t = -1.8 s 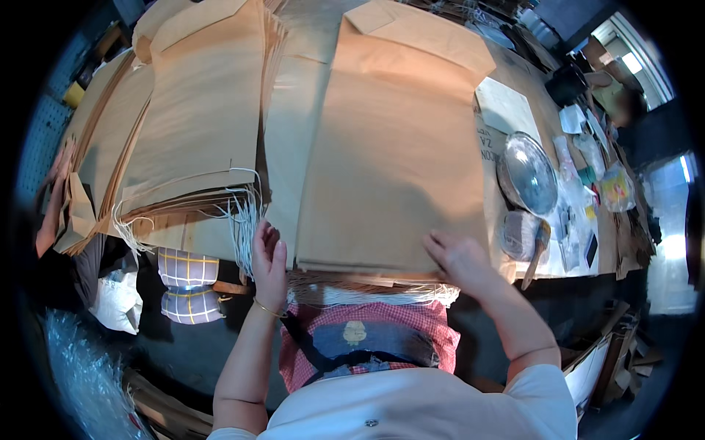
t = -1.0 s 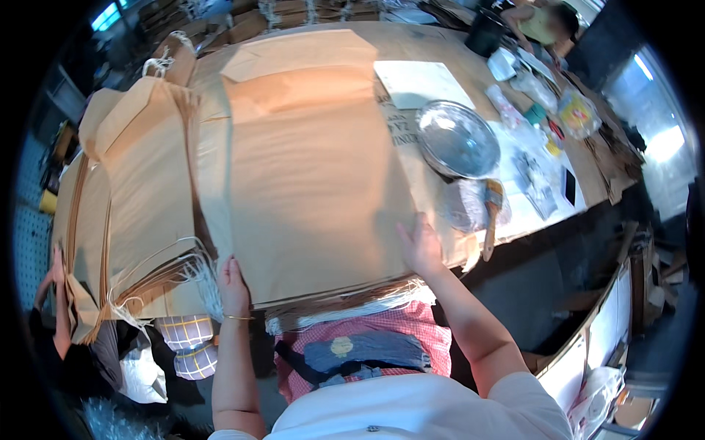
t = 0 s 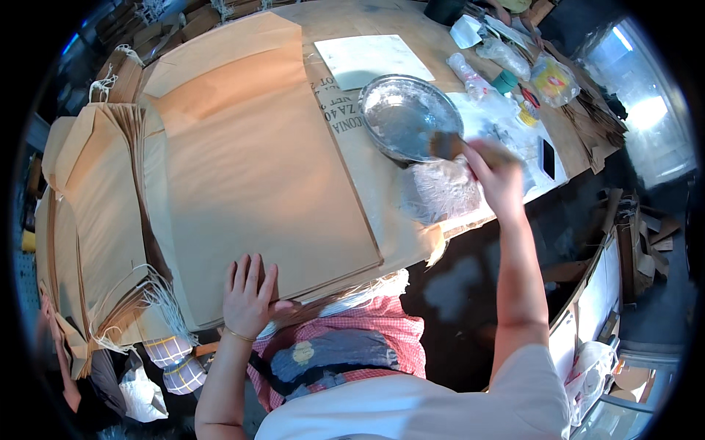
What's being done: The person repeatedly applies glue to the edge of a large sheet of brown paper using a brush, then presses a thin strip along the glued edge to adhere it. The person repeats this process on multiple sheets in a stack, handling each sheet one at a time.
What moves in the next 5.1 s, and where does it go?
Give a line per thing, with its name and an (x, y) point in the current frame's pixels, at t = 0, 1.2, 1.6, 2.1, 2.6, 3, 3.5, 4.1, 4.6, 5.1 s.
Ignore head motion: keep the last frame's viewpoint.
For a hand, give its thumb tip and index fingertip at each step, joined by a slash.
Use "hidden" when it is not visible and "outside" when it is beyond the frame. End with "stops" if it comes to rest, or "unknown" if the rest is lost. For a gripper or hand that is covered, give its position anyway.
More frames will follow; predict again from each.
wooden-handled glue brush: (471, 150) (316, 260) (244, 292) (298, 260) (396, 220) (446, 200) stops
large brown paper bag: (256, 176) (256, 176) (256, 176) (256, 176) (256, 176) (256, 176) (256, 176) (263, 195) (251, 196) (252, 204)
white string: hidden hidden hidden hidden hidden (290, 353) (288, 268) (292, 268) (286, 271) (280, 274)
left hand: (292, 305)/(272, 266) (233, 345)/(228, 336) (238, 334)/(235, 332) (240, 332)/(235, 332) (231, 335)/(230, 336) (237, 383)/(236, 378) (209, 297)/(207, 294) (217, 306)/(217, 294) (224, 300)/(217, 288) (279, 302)/(243, 267)
right hand: (467, 151)/(466, 149) (312, 257)/(321, 248) (235, 299)/(229, 290) (284, 262)/(288, 261) (398, 211)/(392, 209) (368, 311)/(352, 298) (371, 241)/(371, 238) (365, 251)/(382, 247) (347, 236)/(353, 236) (285, 293)/(287, 247)

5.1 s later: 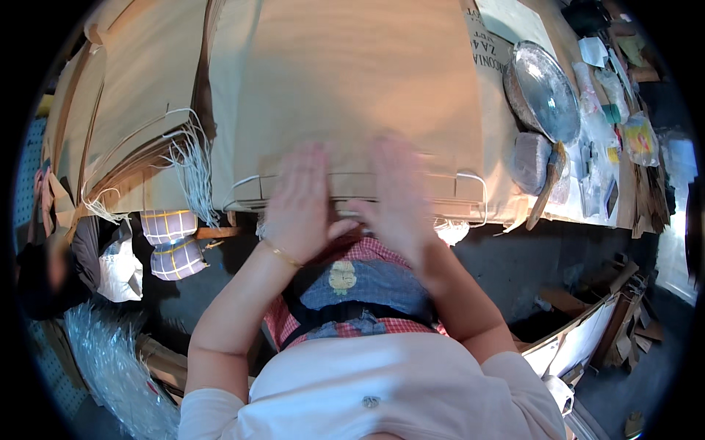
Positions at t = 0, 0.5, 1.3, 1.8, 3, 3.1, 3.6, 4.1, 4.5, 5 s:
wooden-handled glue brush: (549, 181) (549, 181) (549, 181) (554, 173) (391, 168) (436, 172) (557, 176) stops
large brown paper bag: (358, 82) (356, 56) (119, 114) (133, 123) stops
white string: (358, 174) (355, 170) (145, 202) (127, 207) stops
white string: hidden hidden hidden hidden hidden hidden hidden (334, 293) (385, 189) (384, 173)
left hand: (343, 206)/(317, 149) (276, 178)/(239, 143) (83, 230)/(89, 231) (269, 246)/(270, 244) (287, 223)/(282, 215) (287, 226)/(282, 215) (276, 224)/(272, 225) (290, 323)/(289, 315) (230, 194)/(230, 188) (241, 179)/(239, 176)
right hand: (354, 197)/(380, 147) (462, 172)/(472, 155) (207, 165)/(206, 151) (546, 196)/(543, 174) (378, 158)/(386, 161) (424, 161)/(432, 170) (575, 167)/(565, 160) (387, 271)/(376, 256) (489, 199)/(485, 193) (481, 183)/(481, 180)

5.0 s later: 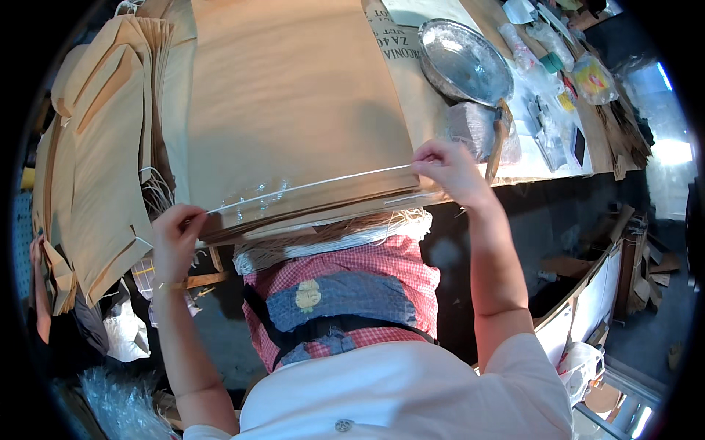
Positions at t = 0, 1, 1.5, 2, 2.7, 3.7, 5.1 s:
wooden-handled glue brush: (499, 137) (499, 137) (499, 137) (499, 137) (499, 137) (499, 137) (514, 78)
large brown paper bag: (292, 99) (284, 101) (286, 99) (284, 100) (284, 100) (240, 79) (110, 199)
white string: (311, 184) (305, 190) (296, 191) (127, 263) stops
left hand: (199, 219)/(197, 218) (235, 233)/(237, 210) (227, 203)/(218, 198) (277, 227)/(231, 182) (249, 215)/(208, 190) (185, 254)/(188, 259) (277, 233)/(271, 215)
right hand: (416, 169)/(416, 166) (397, 179)/(392, 170) (381, 160)/(394, 159) (334, 195)/(358, 144) (403, 169)/(414, 146) (395, 170)/(391, 164) (513, 80)/(514, 83)

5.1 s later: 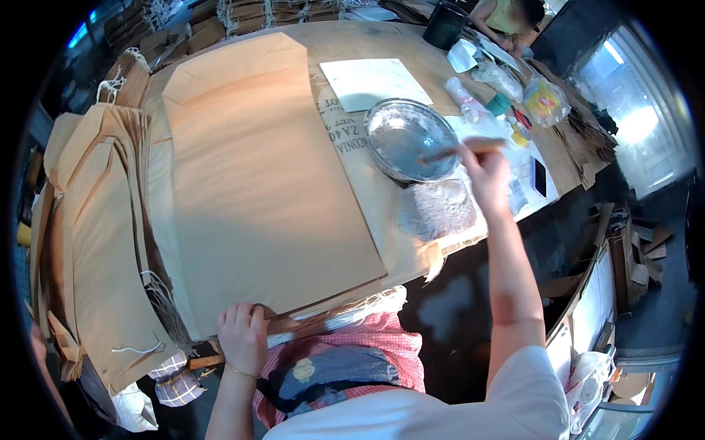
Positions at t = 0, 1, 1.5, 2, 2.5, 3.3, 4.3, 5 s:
wooden-handled glue brush: (460, 150) (451, 149) (247, 319) (293, 285) (379, 248) (443, 220) stops
large brown paper bag: (262, 181) (262, 181) (262, 181) (262, 181) (262, 181) (262, 181) (262, 209) (259, 212)
white string: hidden hidden hidden hidden hidden (287, 336) (287, 291) (283, 291)
left hand: (270, 324)/(263, 311) (277, 351)/(277, 349) (247, 352)/(241, 348) (249, 341)/(244, 340) (241, 345)/(239, 343) (188, 361)/(188, 358) (231, 329)/(233, 310) (293, 315)/(262, 283)
right hand: (461, 151)/(463, 152) (460, 136)/(459, 143) (258, 318)/(246, 306) (290, 290)/(291, 285) (383, 238)/(384, 241) (386, 296)/(377, 293) (369, 267)/(365, 261) (301, 292)/(304, 257)

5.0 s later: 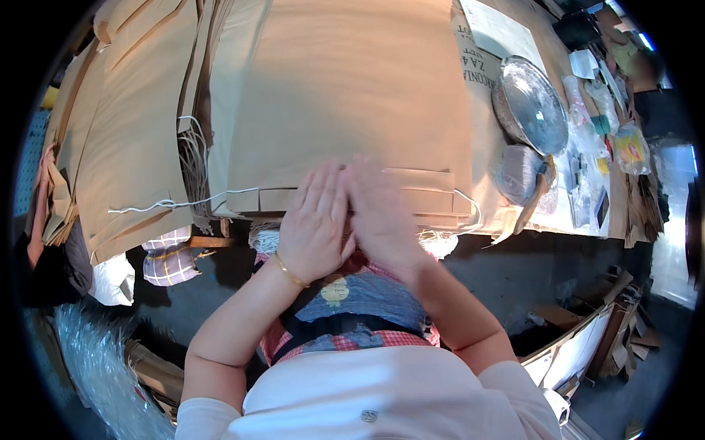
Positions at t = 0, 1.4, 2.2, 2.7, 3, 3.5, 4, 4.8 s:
wooden-handled glue brush: (538, 192) (538, 192) (582, 178) (566, 123) (566, 116) (358, 212) (321, 208) (509, 182)
large brown paper bag: (355, 93) (122, 130) (134, 122) stops
white string: (352, 188) (153, 222) hidden hidden hidden (152, 227) stops
left hand: (350, 220)/(333, 170) (87, 238)/(94, 242) (314, 256)/(314, 254) (324, 214)/(319, 210) (312, 255)/(312, 244) (295, 268)/(297, 265) (279, 234)/(273, 228) (270, 232)/(266, 233)
right hand: (366, 197)/(385, 161) (208, 196)/(204, 188) (566, 171)/(568, 168) (557, 114)/(557, 126) (560, 110)/(562, 123) (362, 221)/(360, 198) (317, 210)/(314, 196) (501, 178)/(500, 177)

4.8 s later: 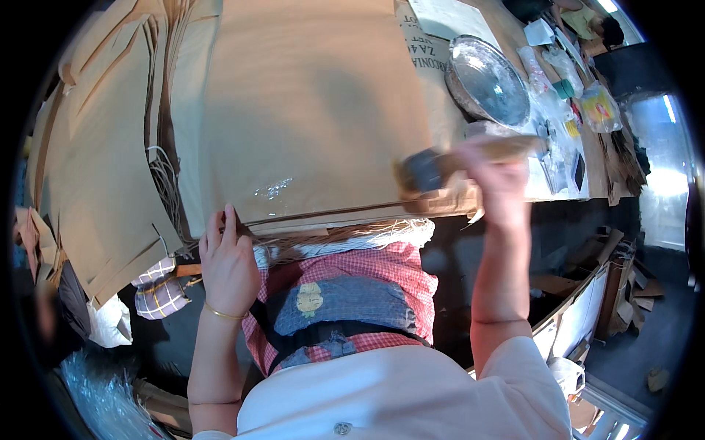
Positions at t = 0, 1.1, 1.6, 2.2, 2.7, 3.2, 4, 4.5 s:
wooden-handled glue brush: (468, 157) (514, 164) stops
large brown paper bag: (314, 99) (314, 99) (314, 94) (307, 99) (307, 93) (310, 74) (103, 177) (102, 160)
white string: hidden (329, 183) (334, 188) (321, 191) (317, 193) (239, 229) (159, 274) (169, 244)
left hand: (244, 249)/(241, 251) (224, 204)/(220, 200) (233, 224)/(237, 206) (239, 195)/(232, 188) (279, 228)/(231, 179) (227, 209)/(204, 187) (95, 290)/(101, 298) (99, 273)/(86, 269)
right hand: (459, 155)/(459, 154) (425, 180)/(425, 175) (418, 189)/(431, 181) (401, 166)/(412, 167) (373, 196)/(408, 153) (441, 185)/(441, 161) (190, 231)/(183, 225) (272, 298)/(257, 281)

